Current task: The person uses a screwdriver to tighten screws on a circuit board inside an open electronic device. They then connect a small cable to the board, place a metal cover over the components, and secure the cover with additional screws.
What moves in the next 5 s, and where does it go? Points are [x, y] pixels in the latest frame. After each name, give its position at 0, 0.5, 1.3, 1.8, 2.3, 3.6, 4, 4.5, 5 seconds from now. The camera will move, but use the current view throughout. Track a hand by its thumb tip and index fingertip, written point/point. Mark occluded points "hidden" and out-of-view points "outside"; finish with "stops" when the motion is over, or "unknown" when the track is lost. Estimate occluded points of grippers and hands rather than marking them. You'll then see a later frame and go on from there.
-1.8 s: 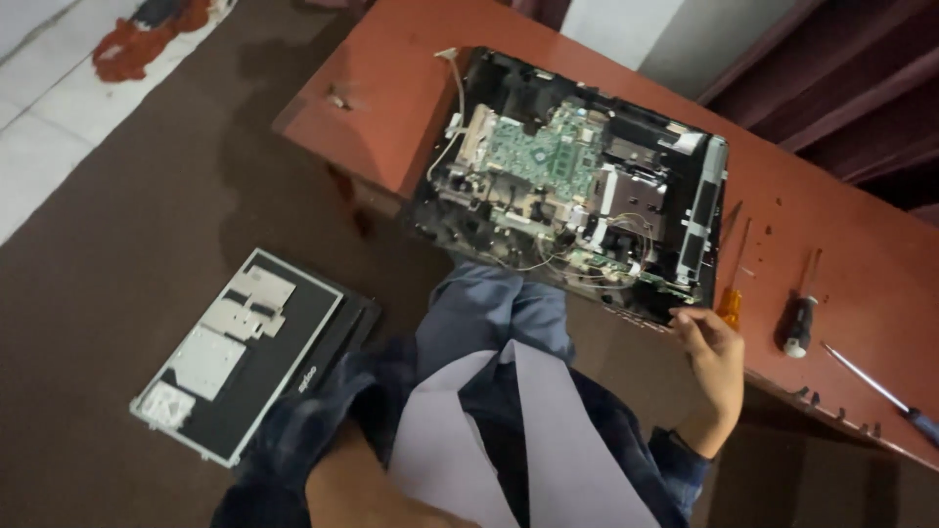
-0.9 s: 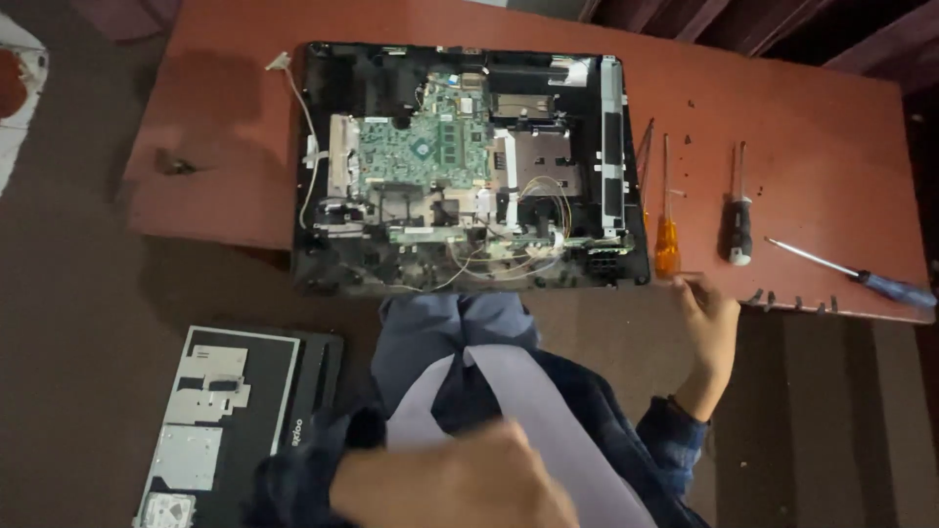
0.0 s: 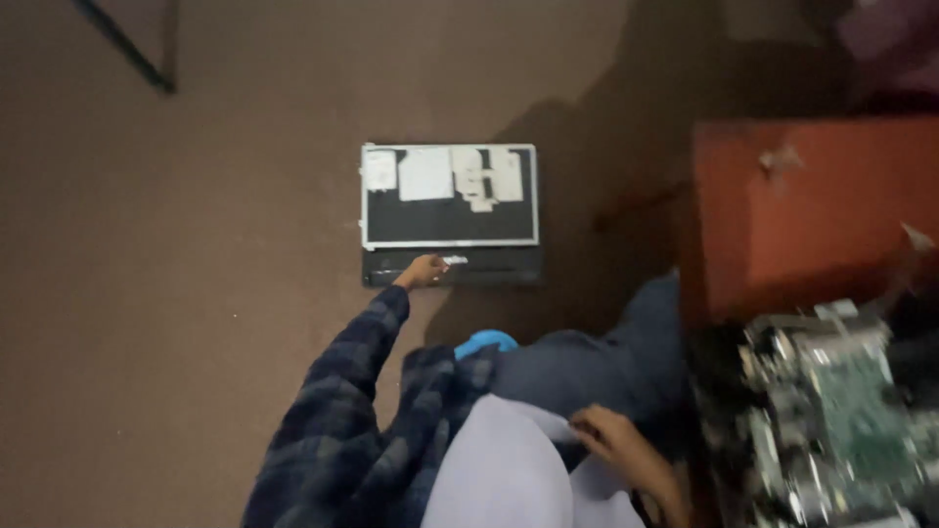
silver metal cover plate with black pad: [487, 176] [490, 172] [579, 94] outside outside [863, 388] [903, 450] [840, 442] [834, 415]
left hand: [457, 265]/[454, 267] [486, 189]/[479, 165] [569, 144]/[562, 102] outside [891, 415]/outside [864, 311]/[896, 313] [897, 310]/[916, 320] [913, 346]/[928, 360] [911, 366]/[914, 372]
right hand: [573, 433]/[570, 429] [606, 428]/[595, 417] outside/[623, 499] outside outside [883, 433]/outside outside [880, 496]/[916, 480] [878, 469]/[895, 468]

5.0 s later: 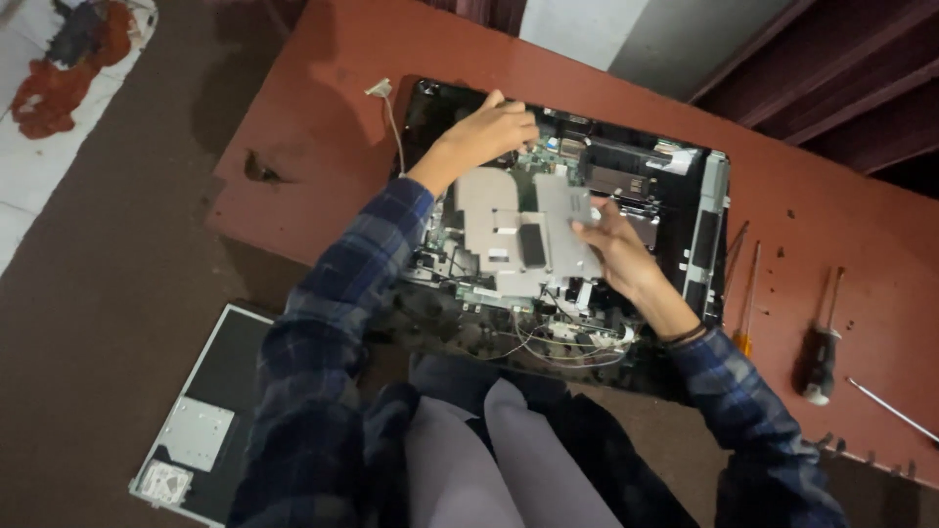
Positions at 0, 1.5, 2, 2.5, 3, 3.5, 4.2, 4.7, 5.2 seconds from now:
silver metal cover plate with black pad: [525, 229] [519, 189] [513, 190] stops
orange-handled screwdriver: [745, 334] [745, 334] [745, 334] [745, 334] [745, 334] [745, 334] [825, 361] [710, 133] [595, 132]
left hand: [517, 143]/[520, 145] [476, 191]/[484, 145] [480, 204]/[482, 151] [502, 229]/[518, 173] [494, 232]/[509, 173] [487, 231]/[503, 178] [489, 231]/[505, 177] [514, 230]/[512, 174] [514, 232]/[511, 174]
right hand: [572, 225]/[580, 208] [559, 189]/[575, 174] [566, 199]/[572, 164] [678, 274]/[676, 240] [735, 342]/[734, 311] [713, 387]/[736, 388] [831, 378]/[830, 359] [734, 131]/[757, 87] [629, 122]/[611, 124]

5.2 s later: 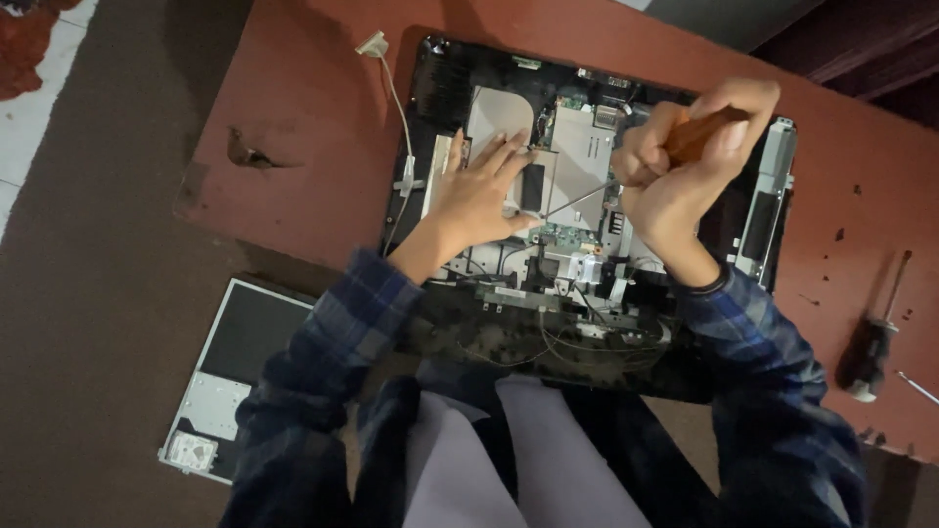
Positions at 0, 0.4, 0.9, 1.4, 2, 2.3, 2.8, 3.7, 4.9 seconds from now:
orange-handled screwdriver: [678, 144] [670, 147] [625, 160] [621, 164] [634, 136] [623, 141] [634, 164] [630, 168] [614, 167]
left hand: [540, 220]/[537, 150] [538, 220]/[536, 150] [537, 220]/[534, 149] [542, 222]/[541, 136] [669, 143]/[664, 132] [676, 173]/[652, 146] [670, 180]/[662, 109] [661, 183]/[671, 154] [643, 184]/[631, 151]
right hand: [733, 135]/[694, 124] [717, 141]/[687, 121] [621, 135]/[642, 107] [598, 108]/[725, 155] [656, 157]/[621, 131] [613, 164]/[651, 148] [650, 188]/[611, 162] [609, 135]/[671, 130] [593, 136]/[687, 145]

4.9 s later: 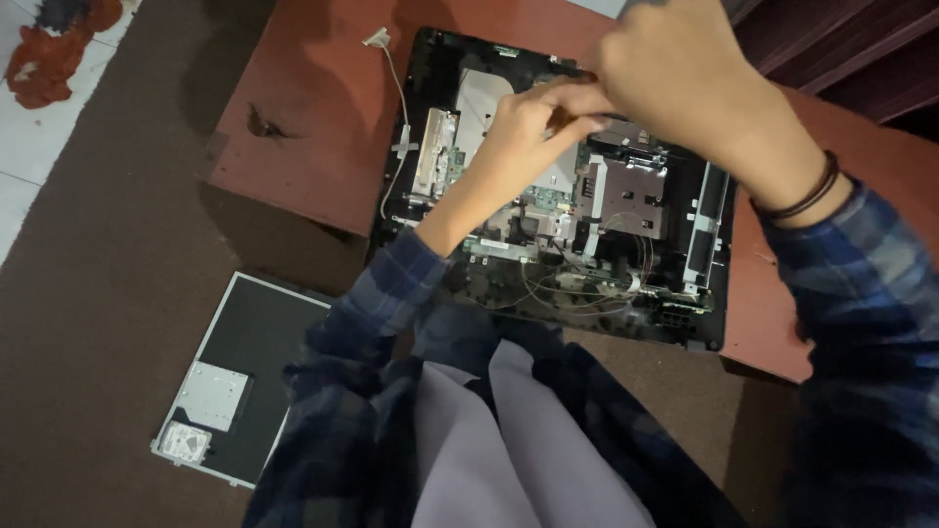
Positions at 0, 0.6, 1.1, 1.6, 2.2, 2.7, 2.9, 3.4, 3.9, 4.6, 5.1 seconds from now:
orange-handled screwdriver: [575, 107] [572, 85] [573, 82] [575, 79] [595, 90] [556, 91] [559, 89] [559, 83] [562, 89] [560, 133] [538, 82]
left hand: [601, 125]/[591, 100] [592, 113]/[593, 77] [594, 106]/[585, 125] [583, 121]/[574, 118] [444, 122]/[435, 80] [440, 116]/[437, 83] [448, 137]/[468, 103] [492, 183]/[504, 144] stops
right hand: [558, 84]/[634, 89] [578, 89]/[571, 83] [579, 75]/[584, 74] [571, 75]/[577, 76] [587, 67]/[582, 90] [563, 32]/[558, 39] [576, 18]/[573, 34] [609, 30]/[571, 66] [606, 36]/[571, 75] [597, 106]/[558, 141] [569, 28]/[551, 82]

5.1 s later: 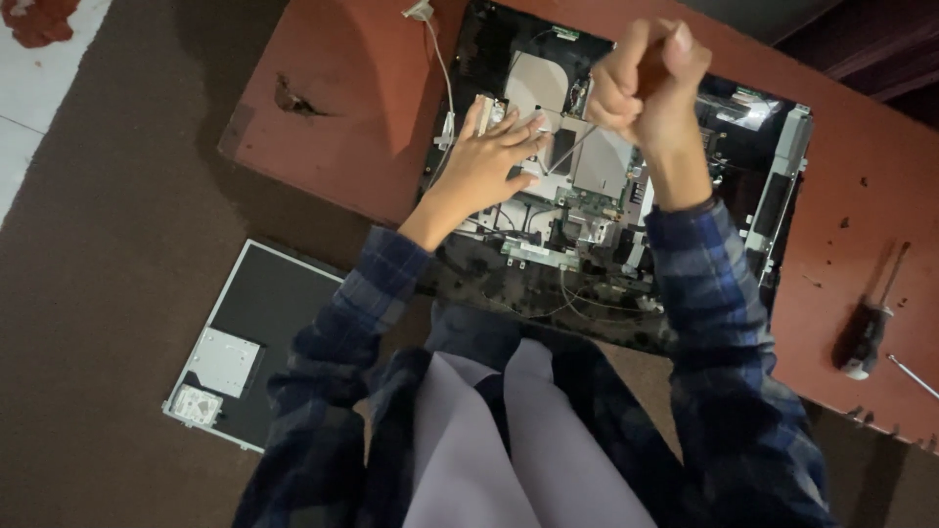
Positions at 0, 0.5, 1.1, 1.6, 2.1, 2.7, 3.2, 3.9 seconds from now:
orange-handled screwdriver: [628, 92] [595, 110] [615, 108] [614, 124] [628, 105] [625, 109] [614, 123] [599, 114]
left hand: [535, 178]/[550, 136] [591, 149]/[607, 81] [654, 143]/[646, 140] [650, 131]/[645, 145] [659, 129]/[651, 88] [648, 169]/[628, 159] [640, 138]/[622, 150] [632, 125]/[619, 132]
right hand: [683, 38]/[639, 92] [638, 60]/[615, 72] [634, 105]/[632, 81] [583, 93]/[697, 115] [618, 78]/[684, 81] [620, 123]/[639, 110] [581, 121]/[669, 135] [596, 137]/[590, 114]

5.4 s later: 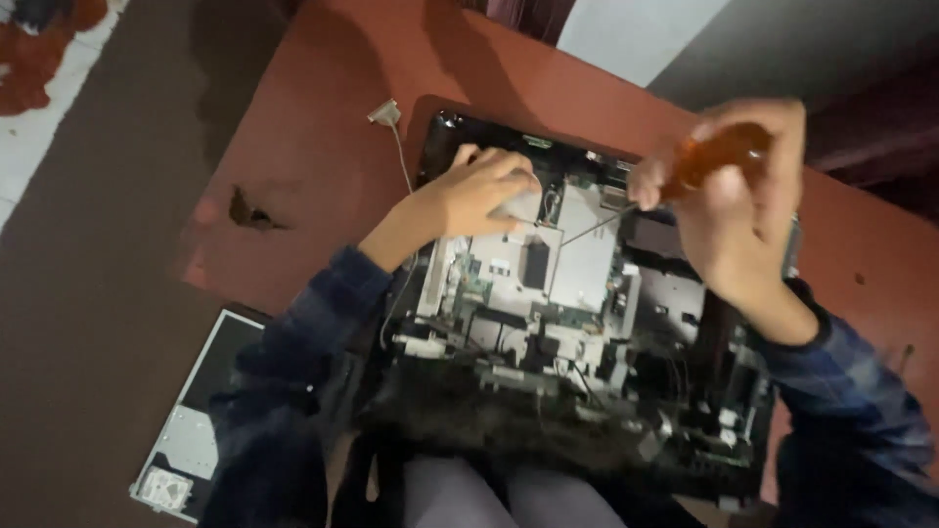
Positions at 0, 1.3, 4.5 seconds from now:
orange-handled screwdriver: [690, 170] [676, 252] [655, 176]
left hand: [515, 221]/[534, 196] [518, 220]/[537, 182] [520, 243]/[542, 189]
right hand: [711, 158]/[711, 142] [703, 255]/[732, 288] [688, 163]/[670, 192]

